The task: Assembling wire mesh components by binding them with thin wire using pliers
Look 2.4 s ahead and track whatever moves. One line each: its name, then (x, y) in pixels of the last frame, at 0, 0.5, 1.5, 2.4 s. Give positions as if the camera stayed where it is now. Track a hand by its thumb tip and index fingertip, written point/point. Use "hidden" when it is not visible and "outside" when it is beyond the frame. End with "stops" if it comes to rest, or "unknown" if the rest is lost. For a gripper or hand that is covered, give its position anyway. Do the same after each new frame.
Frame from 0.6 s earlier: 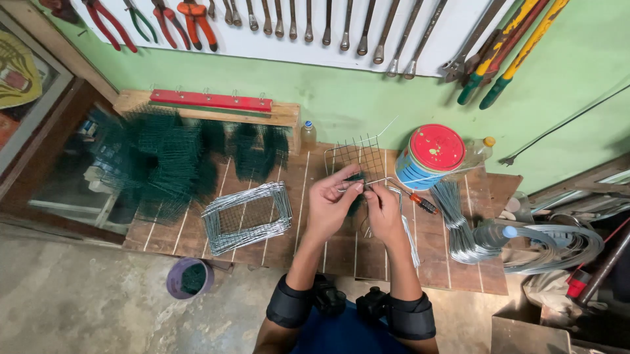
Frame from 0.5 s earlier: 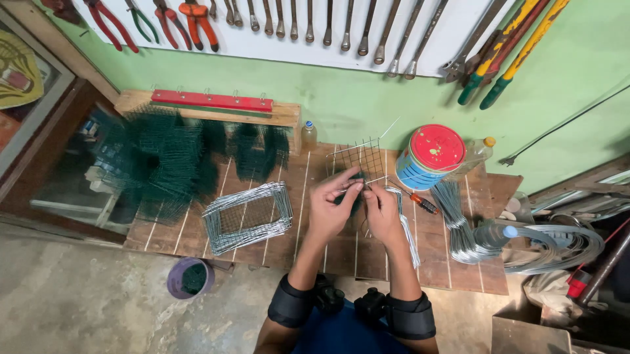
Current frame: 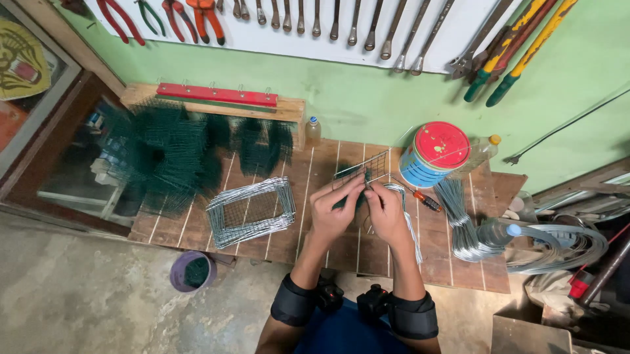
wire mesh panel with wire rods: (360, 173) (350, 164) (365, 177) (370, 173)
red-handled pliers: hidden (378, 196) (387, 191) (392, 193)
left hand: (358, 185)/(360, 172) (354, 184)/(350, 160) (360, 190)/(364, 171) (371, 194)/(376, 175)
right hand: (367, 191)/(369, 194) (359, 200)/(373, 187) (366, 203)/(377, 184) (375, 203)/(387, 194)

